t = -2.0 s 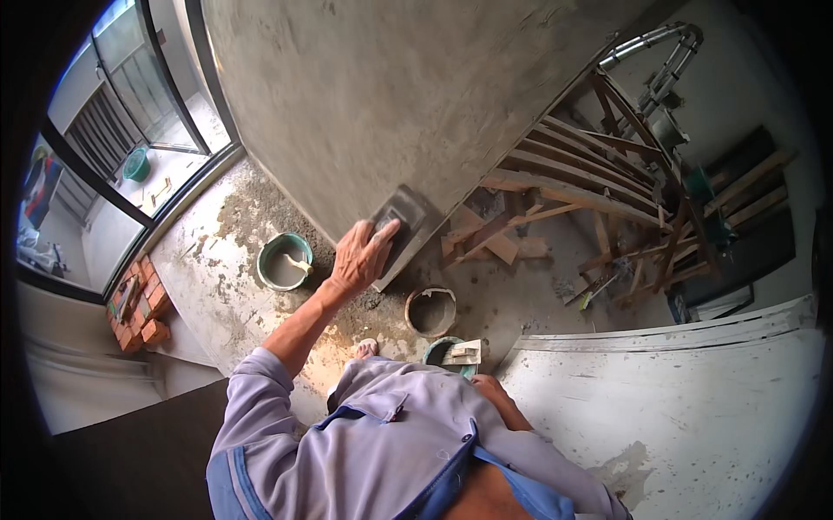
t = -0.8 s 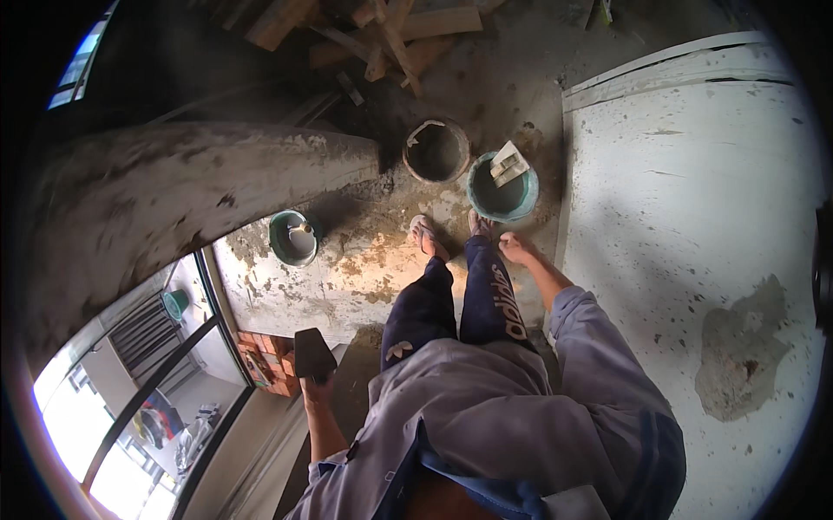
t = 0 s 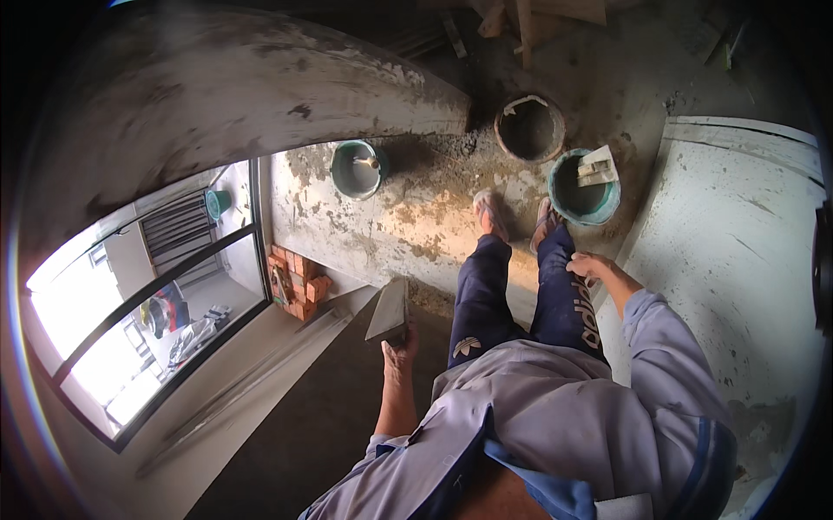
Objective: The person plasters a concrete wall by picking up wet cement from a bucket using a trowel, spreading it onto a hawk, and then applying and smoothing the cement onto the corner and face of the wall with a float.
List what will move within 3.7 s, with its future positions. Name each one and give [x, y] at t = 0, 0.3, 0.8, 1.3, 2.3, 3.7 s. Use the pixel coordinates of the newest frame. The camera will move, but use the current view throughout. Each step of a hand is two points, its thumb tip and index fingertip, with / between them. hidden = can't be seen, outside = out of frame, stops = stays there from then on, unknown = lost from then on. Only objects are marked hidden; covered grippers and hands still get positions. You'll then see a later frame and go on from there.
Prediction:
dark rectangular plastering float: [389, 312] [387, 294] [452, 282] [455, 296] [285, 274] [236, 214]
pointed trowel with wooden handle: [367, 162] [367, 162] [367, 162] [363, 163] [276, 267] [214, 254]
left hand: [385, 314]/[390, 309] [383, 295]/[385, 286] [451, 292]/[455, 284] [450, 299]/[455, 290] [283, 281]/[280, 265] [238, 231]/[237, 217]
right hand: [564, 267]/[570, 270] [521, 238]/[519, 226] [405, 175]/[403, 170] [376, 165]/[375, 153] [338, 259]/[308, 250] [326, 357]/[331, 331]

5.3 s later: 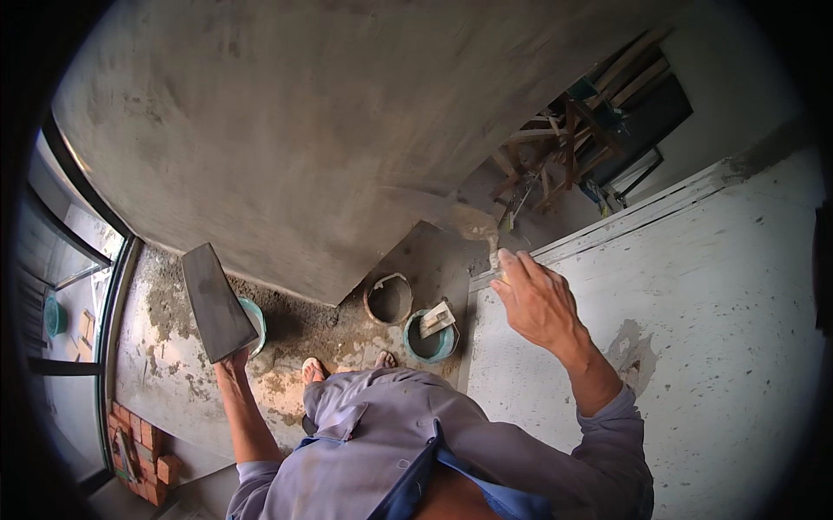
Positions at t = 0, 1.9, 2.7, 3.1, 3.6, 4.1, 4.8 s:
dark rectangular plastering float: [217, 303] hidden [260, 293] [271, 313] [283, 326] [262, 318] [237, 317]
pointed trowel with wooden handle: [469, 221] [593, 108] [402, 291] [362, 299] [420, 262] [514, 174] [462, 214]
right hand: [497, 284]/[505, 255] [604, 186]/[592, 164] [449, 323]/[457, 301] [413, 308]/[416, 294] [454, 299]/[469, 287] [522, 250]/[534, 225] [484, 280]/[493, 253]

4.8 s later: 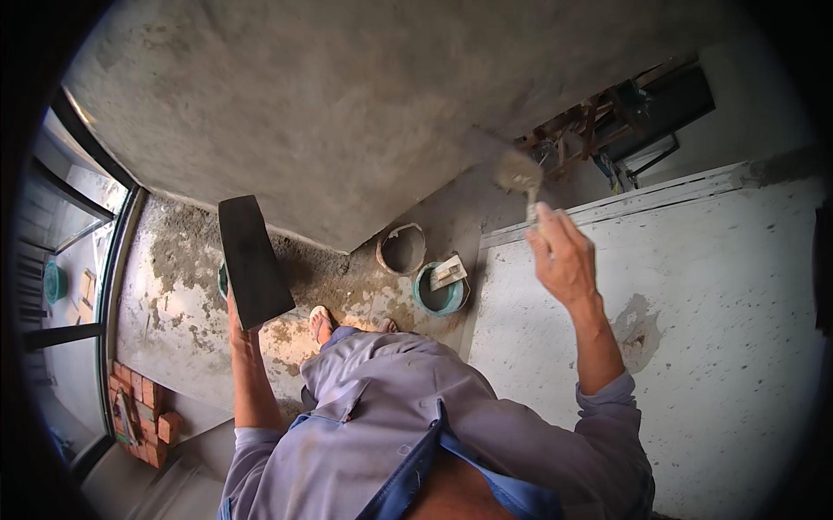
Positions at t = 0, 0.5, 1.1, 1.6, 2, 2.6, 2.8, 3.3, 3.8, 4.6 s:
dark rectangular plastering float: [254, 261] [252, 256] [245, 254] [243, 250] [243, 240] [246, 235] [247, 238] [324, 276] [282, 329] [282, 277]
pointed trowel with wooden handle: [513, 166] [488, 179] [496, 170] [486, 185] [720, 91] hidden [730, 118] [556, 177] [566, 80] [496, 172]
left hand: [257, 284]/[250, 266] [259, 274]/[251, 258] [236, 262]/[247, 252] [236, 258]/[244, 243] [232, 248]/[240, 236] [234, 243]/[241, 227] [237, 252]/[237, 229] [317, 298]/[325, 277] [286, 357]/[286, 345] [286, 302]/[286, 288]
right hand: [529, 233]/[539, 208] [510, 239]/[520, 214] [521, 233]/[531, 208] [509, 237]/[519, 219] [714, 166]/[724, 144] [790, 172]/[786, 146] [726, 211]/[701, 173] [577, 237]/[548, 230] [563, 149]/[525, 155] [516, 231]/[527, 215]

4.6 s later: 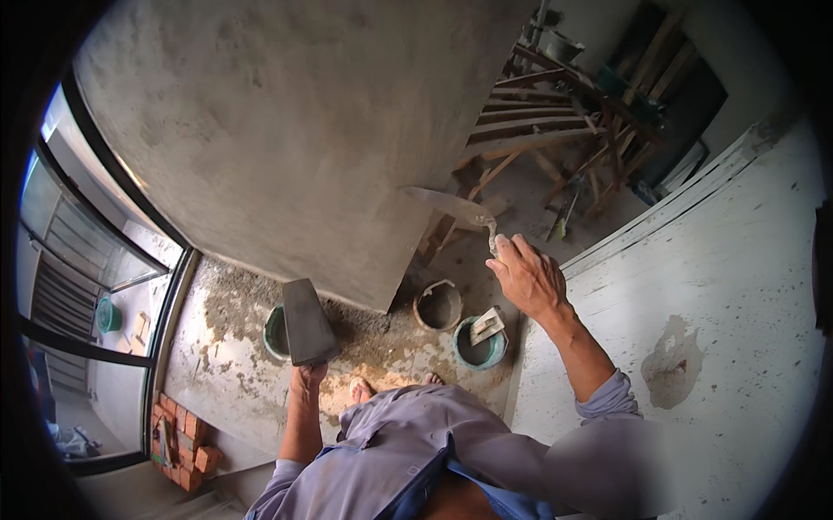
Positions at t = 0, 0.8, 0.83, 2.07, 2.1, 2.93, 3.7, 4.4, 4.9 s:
dark rectangular plastering float: [308, 322] [309, 314] [310, 313] [300, 316] [298, 317] [297, 323] [305, 312] [288, 323] [311, 331]
pointed trowel with wooden handle: [463, 211] outside outside outside outside [435, 223] [360, 282] [358, 301] [434, 265]
left hand: [311, 343]/[312, 332] [309, 296]/[315, 290] [309, 294]/[315, 288] [298, 332]/[303, 322] [297, 335]/[301, 324] [290, 332]/[299, 321] [287, 328]/[296, 312] [289, 325]/[302, 318] [295, 324]/[314, 314]
right hand: [493, 263]/[502, 246] [676, 36]/[675, 25] [683, 23]/[681, 15] [654, 18]/[654, 25] [629, 42]/[629, 43] [475, 271]/[482, 252] [405, 300]/[407, 284] [397, 326]/[394, 316] [465, 306]/[474, 296]

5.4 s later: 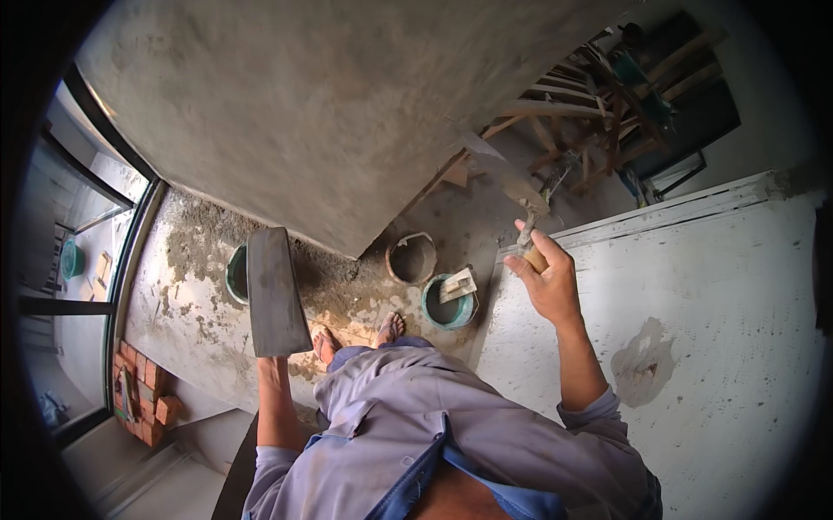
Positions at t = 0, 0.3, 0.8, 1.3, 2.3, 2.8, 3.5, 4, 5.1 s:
dark rectangular plastering float: [276, 294] [287, 296] [274, 287] [280, 281] [275, 280] [269, 283] [275, 276] [294, 297] [372, 285]
pointed trowel with wooden handle: [514, 183] [523, 156] [548, 143] [582, 114] [500, 163] [532, 139] hidden [299, 259] [532, 191]
left hand: [262, 306]/[275, 294] [272, 308]/[285, 296] [264, 300]/[276, 289] [269, 295]/[282, 283] [266, 294]/[278, 282] [261, 297]/[273, 285] [266, 282]/[279, 271] [279, 299]/[302, 285] [363, 329]/[353, 271]
right hand: [505, 259]/[522, 230] [528, 237]/[540, 213] [546, 224]/[561, 203] [574, 209]/[585, 190] [514, 225]/[524, 207] [540, 208]/[550, 190] unknown

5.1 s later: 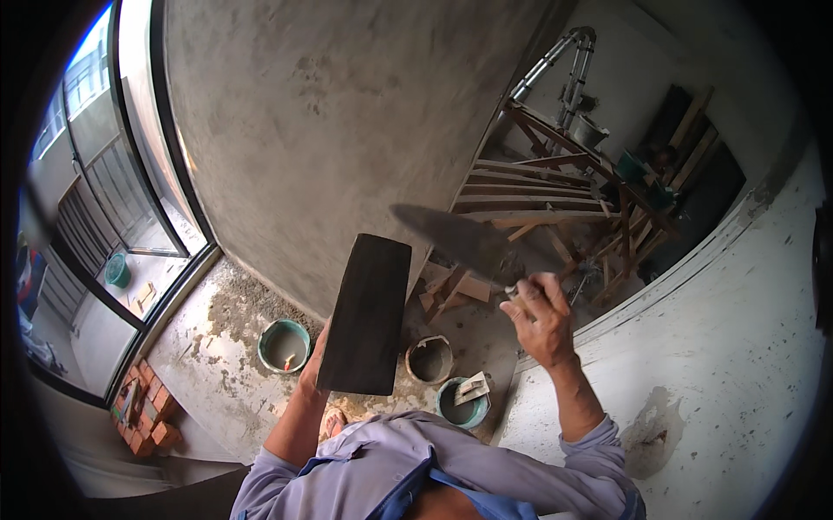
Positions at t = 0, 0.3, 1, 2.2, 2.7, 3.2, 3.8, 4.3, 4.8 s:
dark rectangular plastering float: [366, 316] [349, 329] [338, 296] [376, 306] [370, 312] [348, 317] [340, 273] [492, 64] [387, 232]
pointed trowel with wooden handle: [471, 247] [533, 142] [579, 110] [456, 264] [563, 145] [569, 131] [635, 93] [511, 316] [477, 373]
left hand: [353, 343]/[355, 306] [332, 336]/[343, 318] [318, 302]/[331, 282] [365, 326]/[355, 274] [356, 334]/[351, 291] [340, 334]/[328, 297] [329, 295]/[320, 244] [482, 63]/[490, 2] [382, 246]/[377, 213]
right hand: [505, 305]/[516, 279] [561, 223]/[569, 205] [607, 172]/[609, 160] [495, 302]/[501, 281] [581, 227]/[585, 213] [596, 203]/[598, 189] [649, 152]/[636, 147] [512, 347]/[503, 355] [480, 392]/[482, 401]

